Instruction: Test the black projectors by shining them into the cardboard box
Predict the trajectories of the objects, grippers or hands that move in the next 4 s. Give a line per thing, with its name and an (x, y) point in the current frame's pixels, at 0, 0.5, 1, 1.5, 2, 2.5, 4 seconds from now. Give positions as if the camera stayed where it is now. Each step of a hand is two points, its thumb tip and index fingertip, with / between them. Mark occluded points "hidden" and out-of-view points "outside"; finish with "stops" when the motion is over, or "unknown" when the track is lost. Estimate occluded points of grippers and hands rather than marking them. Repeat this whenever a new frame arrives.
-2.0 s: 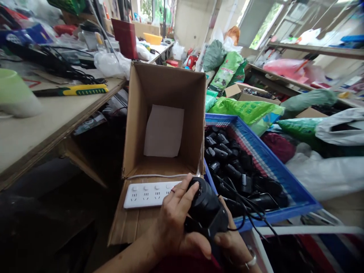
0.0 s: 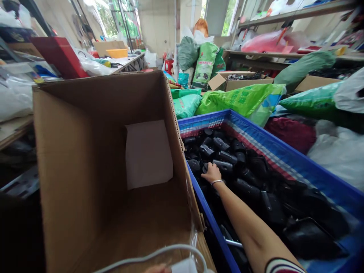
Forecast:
black projector with cord: (207, 170) (283, 252) hidden outside hidden hidden hidden
right hand: (205, 168)/(208, 164) (288, 259)/(286, 217) unknown

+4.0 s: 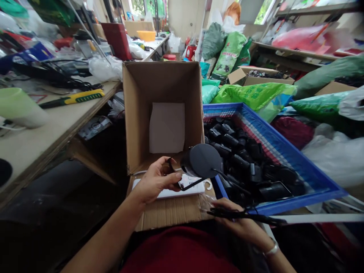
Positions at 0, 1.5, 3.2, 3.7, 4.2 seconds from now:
black projector with cord: (200, 162) (169, 160) (169, 162) (170, 163) (173, 165)
left hand: (184, 176)/(176, 164) (155, 169)/(150, 160) (151, 173)/(146, 164) (153, 175)/(148, 166) (157, 177)/(153, 167)
right hand: (219, 214)/(213, 206) (190, 181)/(190, 182) stops

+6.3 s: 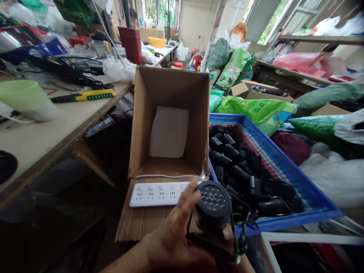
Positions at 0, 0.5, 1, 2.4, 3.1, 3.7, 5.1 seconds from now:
black projector with cord: (213, 209) (185, 186) hidden (266, 259) (256, 243) stops
small mallet with yellow tip: hidden hidden hidden outside (300, 256) (301, 255) (303, 258)
left hand: (212, 271)/(201, 192) (195, 209)/(187, 180) unknown

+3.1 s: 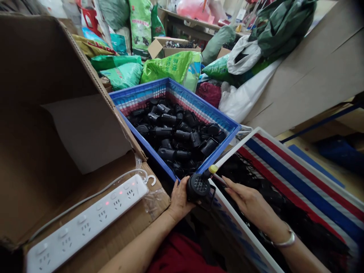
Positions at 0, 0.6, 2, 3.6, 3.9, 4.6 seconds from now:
small mallet with yellow tip: (220, 179) (219, 179) (220, 180) (214, 197) (214, 196) (242, 178)
left hand: (197, 202)/(190, 177) (196, 202)/(190, 178) (197, 203)/(191, 178) (199, 204)/(192, 179) (198, 204)/(192, 179) (208, 208)/(191, 173)
right hand: (228, 190)/(220, 178) (228, 190)/(220, 177) (231, 190)/(221, 179) (226, 209)/(213, 197) (226, 206)/(213, 195) (241, 191)/(237, 180)

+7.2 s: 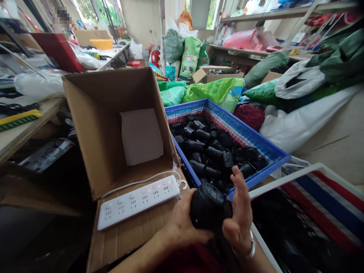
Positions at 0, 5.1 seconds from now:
black projector with cord: (208, 207) (163, 187)
left hand: (213, 236)/(203, 192) (147, 202)/(147, 192)
right hand: (230, 225)/(239, 176) (205, 221)/(193, 174)

